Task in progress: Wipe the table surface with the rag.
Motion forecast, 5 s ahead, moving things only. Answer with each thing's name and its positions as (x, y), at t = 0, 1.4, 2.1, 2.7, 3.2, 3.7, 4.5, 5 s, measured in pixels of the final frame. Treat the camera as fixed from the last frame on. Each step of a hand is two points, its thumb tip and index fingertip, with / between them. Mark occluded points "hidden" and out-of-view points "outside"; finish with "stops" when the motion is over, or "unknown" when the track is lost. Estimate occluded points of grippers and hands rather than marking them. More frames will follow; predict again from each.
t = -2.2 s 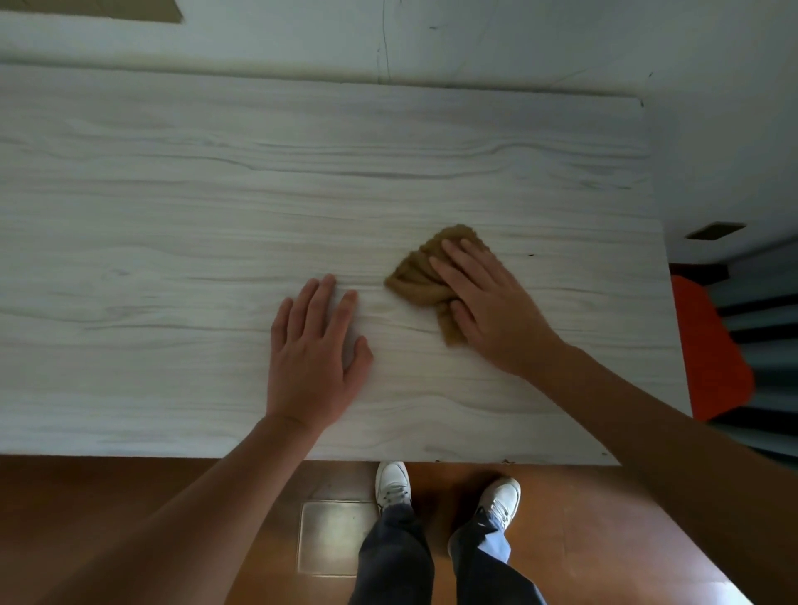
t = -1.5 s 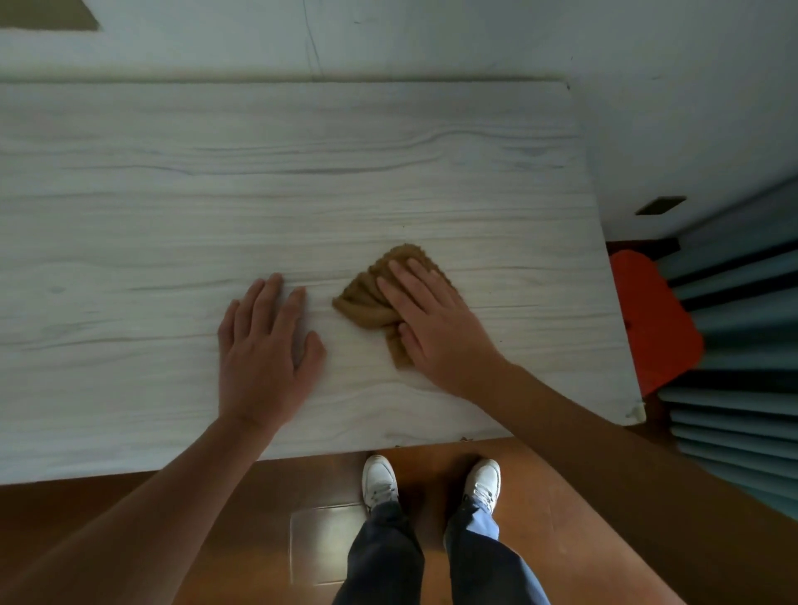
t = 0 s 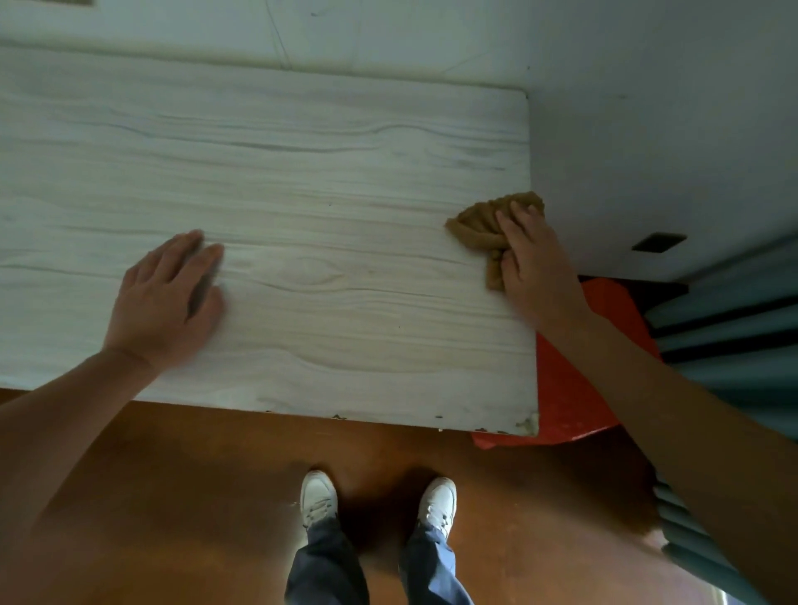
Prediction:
brown rag: (496, 230) (304, 365) (409, 263) (430, 359) (355, 352) (258, 366) outside outside
left hand: (215, 287)/(212, 247) (223, 345)/(226, 302) (220, 340)/(223, 299) (223, 342)/(225, 298) (222, 341)/(226, 297) (182, 348)/(194, 312) outside outside
right hand: (509, 252)/(505, 215) (302, 389)/(315, 338) (390, 278)/(425, 245) (430, 390)/(443, 341) (341, 378)/(368, 332) (243, 393)/(267, 346) outside outside

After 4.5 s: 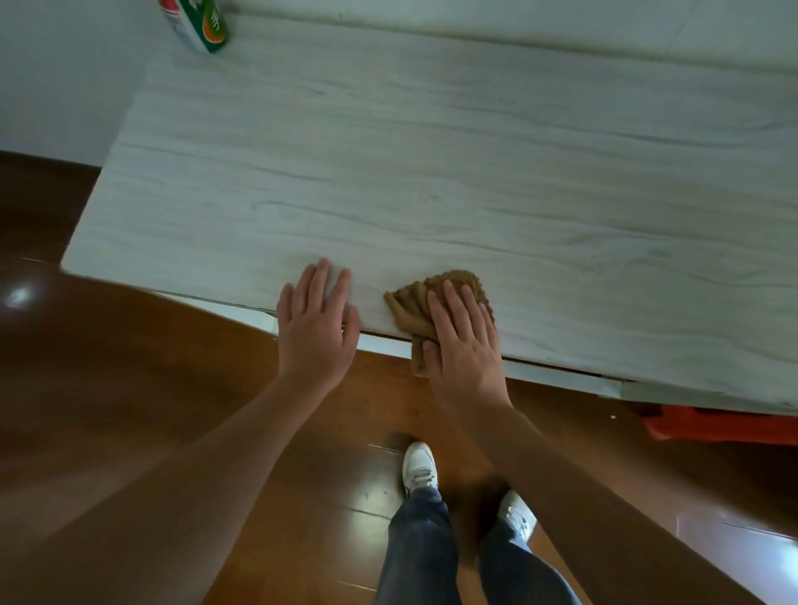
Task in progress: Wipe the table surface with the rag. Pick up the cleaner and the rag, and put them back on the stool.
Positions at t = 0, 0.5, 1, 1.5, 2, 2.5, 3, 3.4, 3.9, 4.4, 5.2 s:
brown rag: (434, 309) (437, 308) (423, 299) (234, 267) (132, 188) (157, 68) (213, 104) (282, 50) (262, 41) (284, 67) (301, 81)
left hand: (349, 306)/(341, 272) (340, 306)/(329, 276) (207, 283)/(202, 255) (111, 276)/(125, 248) (79, 223)/(80, 203) (158, 196)/(155, 173) (173, 163)/(166, 139) (200, 161)/(196, 136) (200, 165)/(194, 136) (199, 161)/(196, 136) (286, 55)/(289, 51)
right hand: (432, 334)/(438, 290) (433, 334)/(438, 292) (410, 325)/(430, 287) (219, 292)/(242, 255) (113, 206)/(128, 172) (139, 76)/(152, 52) (211, 126)/(209, 94) (273, 61)/(286, 33) (262, 60)/(263, 29) (305, 56)/(324, 45) (332, 74)/(330, 68)

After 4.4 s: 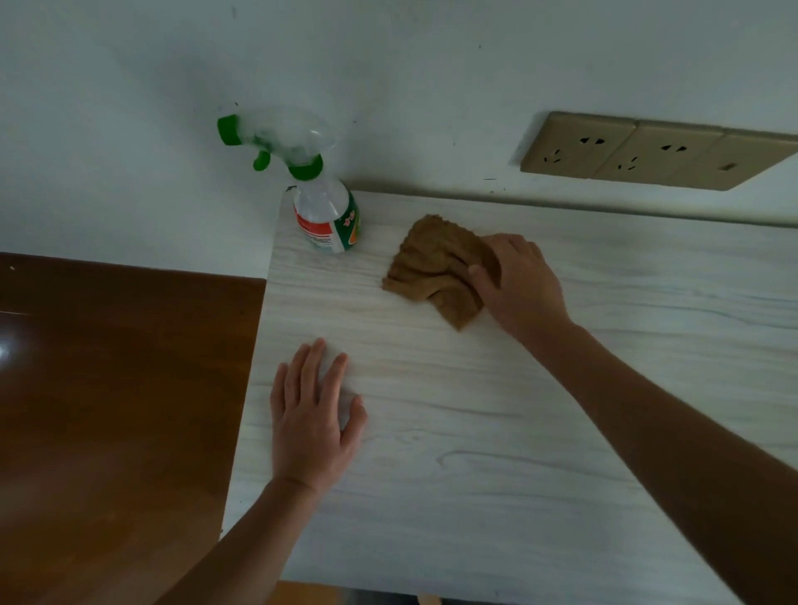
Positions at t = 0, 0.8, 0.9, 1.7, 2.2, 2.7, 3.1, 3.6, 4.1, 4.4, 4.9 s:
brown rag: (439, 267) (459, 281) (462, 284) (487, 286) (484, 274) (475, 266) (462, 272) (486, 313) (554, 408) (599, 543) outside
white and green spray cleaner bottle: (319, 200) (319, 200) (319, 200) (319, 200) (319, 200) (319, 200) (319, 200) (317, 194) (308, 301) (284, 442) (313, 502)
left hand: (354, 395)/(338, 355) (439, 251)/(433, 238) (442, 251)/(437, 242) (454, 317)/(454, 309) (451, 254)/(431, 241) (435, 268)/(427, 260) (368, 287)/(354, 288) (362, 231)/(305, 193) (358, 344)/(301, 307) (333, 519)/(276, 455) outside/(306, 514)
right hand: (474, 263)/(485, 239) (502, 278)/(500, 271) (510, 278)/(509, 275) (541, 331)/(533, 327) (514, 273)/(530, 247) (510, 253)/(512, 246) (481, 266)/(486, 244) (495, 315)/(516, 305) (554, 413)/(570, 412) (604, 540)/(620, 548) outside

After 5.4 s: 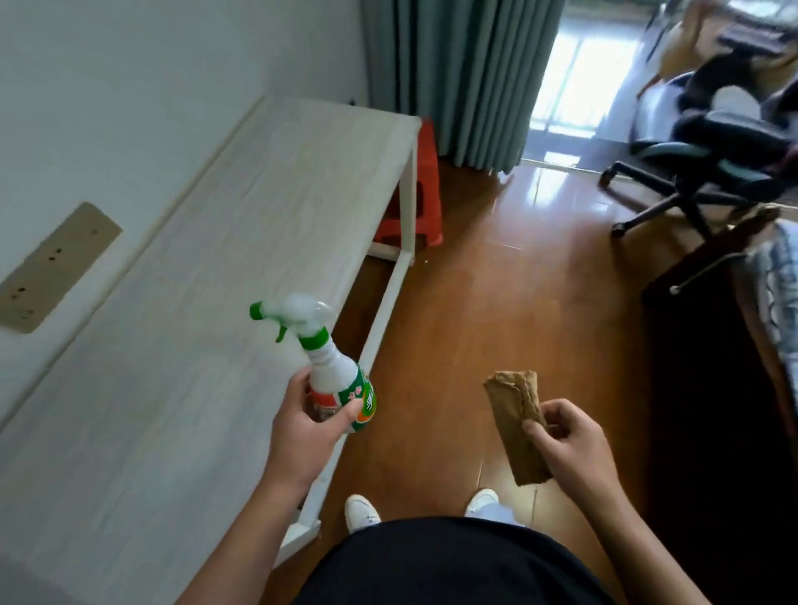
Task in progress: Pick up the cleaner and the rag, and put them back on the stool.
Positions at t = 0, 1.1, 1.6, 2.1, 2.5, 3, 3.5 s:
brown rag: (520, 424) (688, 208) (637, 79) (546, 30) (500, 9) (438, 19) (408, 97)
white and green spray cleaner bottle: (332, 371) (541, 136) (519, 74) (445, 49) (429, 13) (431, 53) (402, 118)
left hand: (361, 405)/(332, 368) (551, 166)/(535, 144) (538, 95)/(513, 86) (465, 59)/(440, 62) (450, 15)/(418, 28) (449, 50)/(431, 69) (415, 113)/(399, 129)
right hand: (523, 423)/(529, 422) (688, 215)/(699, 208) (637, 84)/(642, 76) (549, 35)/(552, 24) (503, 11)/(503, 5) (438, 20)/(435, 15) (407, 97)/(406, 93)

